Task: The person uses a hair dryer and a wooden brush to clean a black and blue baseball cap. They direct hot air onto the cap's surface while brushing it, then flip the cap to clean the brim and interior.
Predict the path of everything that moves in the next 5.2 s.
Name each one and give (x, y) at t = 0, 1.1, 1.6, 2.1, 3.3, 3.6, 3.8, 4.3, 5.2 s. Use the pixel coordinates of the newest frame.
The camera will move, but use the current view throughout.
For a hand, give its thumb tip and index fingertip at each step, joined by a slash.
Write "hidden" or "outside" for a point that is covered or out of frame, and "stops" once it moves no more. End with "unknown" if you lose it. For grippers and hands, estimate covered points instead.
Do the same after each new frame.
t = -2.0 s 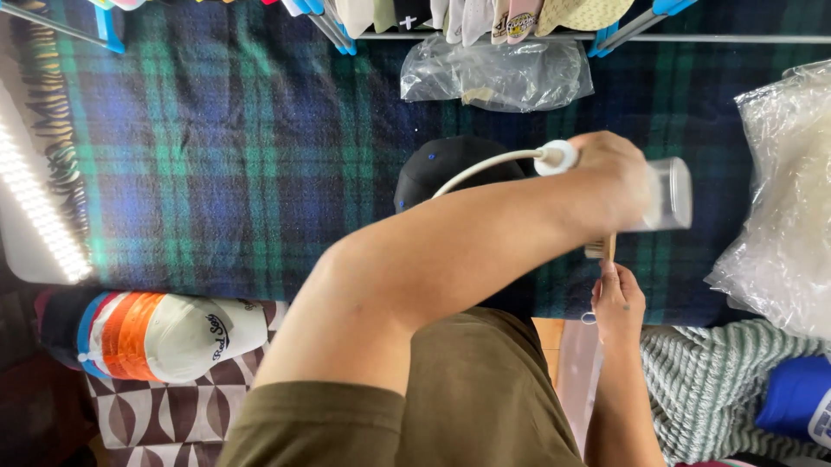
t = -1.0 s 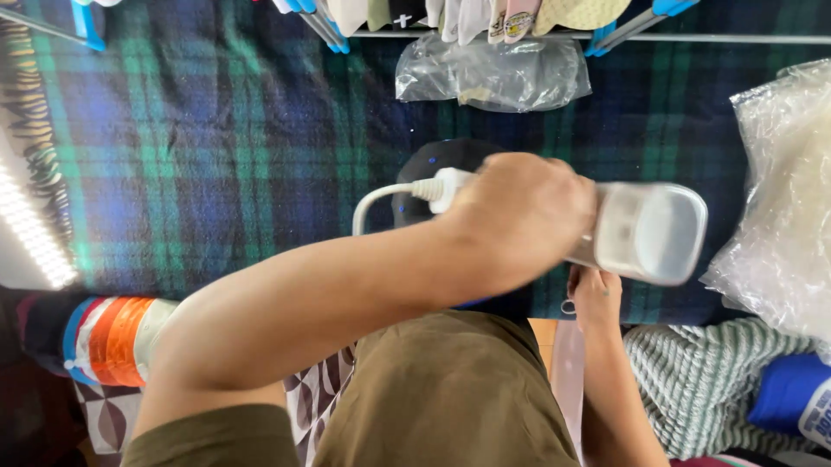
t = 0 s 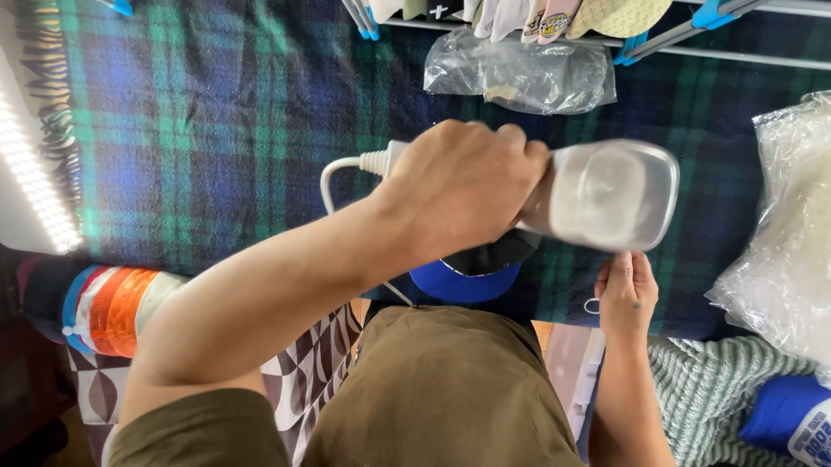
white handheld dryer/steamer: (591, 195) (336, 165) (408, 261) (388, 280) (290, 234) (304, 235) (315, 242) (322, 283) (636, 344)
wooden brush: hidden (550, 108) (587, 177) (593, 168) (420, 272) (440, 271) (436, 276) (598, 247) (555, 249)
left hand: (514, 167)/(509, 169) (334, 197)/(327, 201) (381, 285)/(348, 269) (366, 295)/(367, 294) (314, 255)/(306, 251) (320, 261)/(313, 254) (331, 267)/(331, 278) (348, 304)/(355, 317) (564, 369)/(578, 341)
right hand: (623, 250)/(608, 264) (568, 127)/(582, 150) (591, 217)/(579, 219) (588, 219)/(569, 217) (441, 321)/(445, 310) (446, 314)/(454, 299) (450, 322)/(453, 303) (582, 279)/(600, 275) (555, 352)/(554, 323)

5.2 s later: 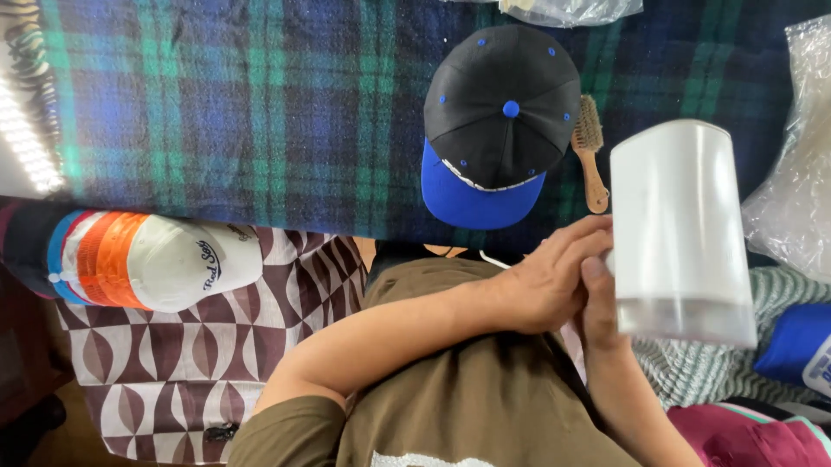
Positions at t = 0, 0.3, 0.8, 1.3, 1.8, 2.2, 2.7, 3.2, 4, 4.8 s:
white handheld dryer/steamer: (678, 233) (666, 235) (593, 215) (504, 242) (425, 197) (396, 179) (553, 245) (596, 209) (442, 208) (613, 241)
left hand: (593, 277)/(613, 237) (444, 221)/(436, 216) (428, 191)/(437, 189) (415, 190)/(437, 186) (385, 192)/(443, 186) (387, 187)/(439, 188) (427, 189)/(439, 184) (429, 190)/(441, 184) (384, 184)/(442, 178) (432, 188)/(436, 172)
right hand: (587, 252)/(584, 225) (631, 262)/(637, 267) (577, 234)/(585, 225) (515, 276)/(529, 249) (444, 237)/(471, 209) (418, 219)/(452, 194) (574, 289)/(591, 247) (597, 247)/(620, 197) (457, 253)/(485, 213) (599, 288)/(606, 243)

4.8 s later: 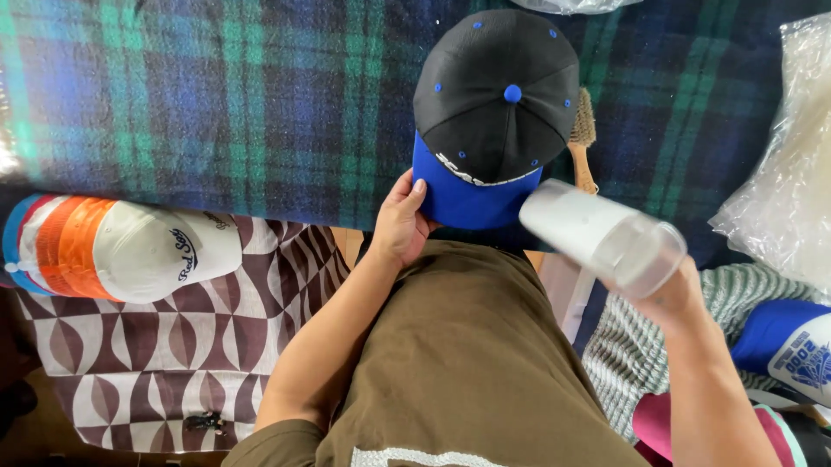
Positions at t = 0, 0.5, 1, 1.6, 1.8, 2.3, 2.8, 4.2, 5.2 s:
white handheld dryer/steamer: (601, 239) (543, 238) (435, 207) (466, 236) (635, 186) (646, 25) (653, 81) (679, 39) (678, 48)
left hand: (420, 181)/(424, 164) (416, 177)/(420, 160) (364, 170)/(420, 165) (356, 145)/(373, 132) (423, 71)/(434, 34) outside/(532, 4) outside/(518, 7) outside/(519, 11) (460, 37)/(466, 43)
right hand: (586, 285)/(595, 241) (547, 273)/(561, 241) (449, 247)/(475, 214) (495, 275)/(503, 208) (617, 250)/(645, 198) (641, 111)/(671, 90) (660, 112)/(640, 136) (682, 99)/(673, 97) (618, 118)/(622, 102)

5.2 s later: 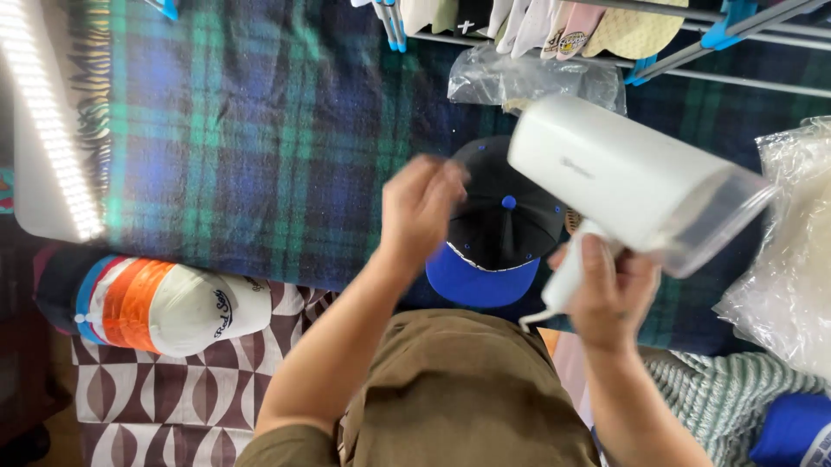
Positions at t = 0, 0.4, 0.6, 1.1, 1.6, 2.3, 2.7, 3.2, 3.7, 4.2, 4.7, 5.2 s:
white handheld dryer/steamer: (630, 184) (445, 121) (467, 134) (575, 116) (588, 75) (400, 131) (582, 126) (456, 68) (377, 198) (506, 140) (392, 211) (381, 218)
left hand: (460, 170)/(465, 172) (440, 197)/(423, 157) (453, 194)/(438, 176) (521, 172)/(507, 121) (523, 97)/(520, 98) (394, 165)/(383, 155) (530, 170)/(511, 142) (430, 108)/(411, 110) (375, 232)/(373, 226) (454, 193)/(435, 168) (397, 240)/(368, 227) (389, 248)/(388, 250)
right hand: (586, 233)/(592, 218) (440, 250)/(457, 212) (522, 211)/(574, 180) (508, 214)/(571, 176) (512, 216)/(572, 178) (516, 209)/(573, 172) (504, 219)/(573, 174) (517, 208)/(573, 172) (514, 210)/(572, 170) (524, 176)/(538, 147) (532, 177)/(544, 143) (533, 178)/(546, 144)

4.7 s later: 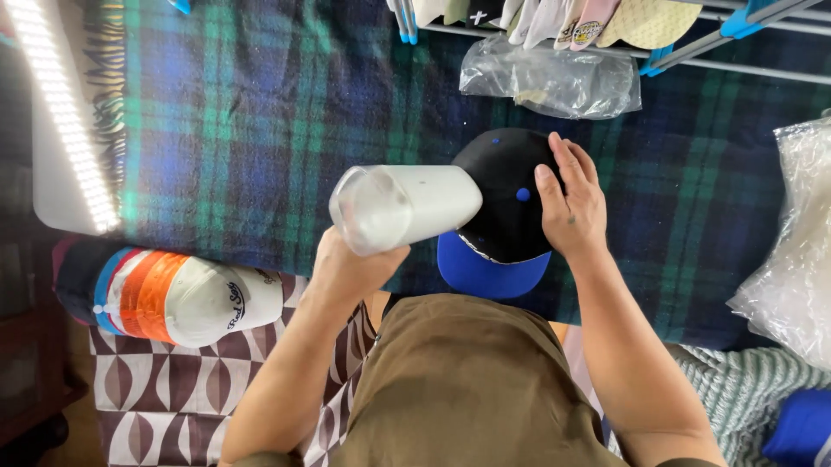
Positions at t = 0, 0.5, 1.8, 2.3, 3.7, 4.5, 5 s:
white handheld dryer/steamer: (404, 206) (392, 213) (462, 238) (414, 278) (430, 274) (367, 243) (632, 255)
left hand: (409, 235)/(380, 222) (400, 244)/(398, 246) (449, 275)/(428, 224) (452, 276)/(439, 226) (442, 273)/(428, 235) (400, 266)/(399, 278) (508, 298)/(511, 270)
right hand: (544, 172)/(556, 138) (545, 173)/(559, 138) (526, 163)/(523, 133) (527, 161)/(524, 133) (533, 159)/(530, 132) (556, 215)/(554, 201) (588, 307)/(588, 295)

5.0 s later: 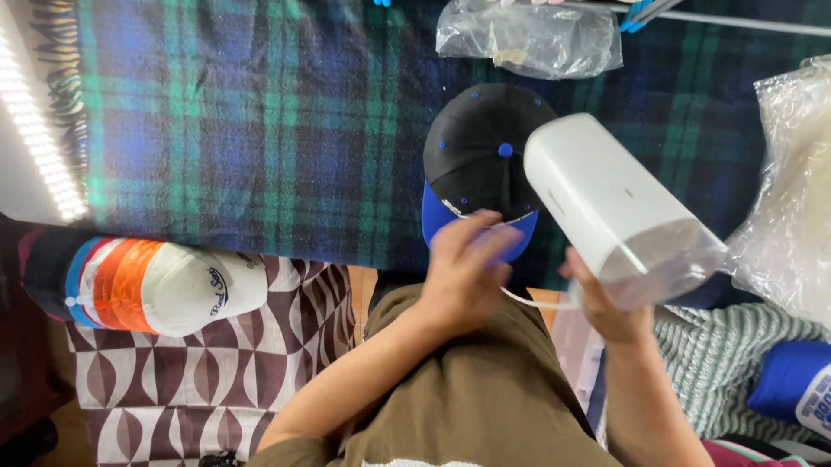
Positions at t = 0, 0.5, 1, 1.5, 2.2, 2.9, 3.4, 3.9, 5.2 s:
white handheld dryer/steamer: (617, 210) (593, 190) (560, 252) (574, 221) (623, 208) (619, 134) (645, 153) (637, 130) (338, 143)
wooden brush: hidden hidden (597, 163) (597, 163) (597, 163) (597, 163) (597, 163) (597, 163) (577, 190)
left hand: (495, 260)/(497, 229) (433, 215)/(424, 189) (432, 215)/(425, 191) (448, 141)/(442, 108) (481, 112)/(484, 85) (480, 107)/(484, 82) (481, 111)/(485, 80) (482, 111)/(487, 84) (352, 186)/(334, 178)
right hand: (575, 267)/(575, 254) (573, 247)/(586, 237) (556, 315)/(594, 259) (578, 268)/(608, 249) (615, 255)/(638, 249) (626, 158)/(611, 176) (635, 184)/(624, 191) (628, 165)/(622, 177) (578, 212)/(603, 197)

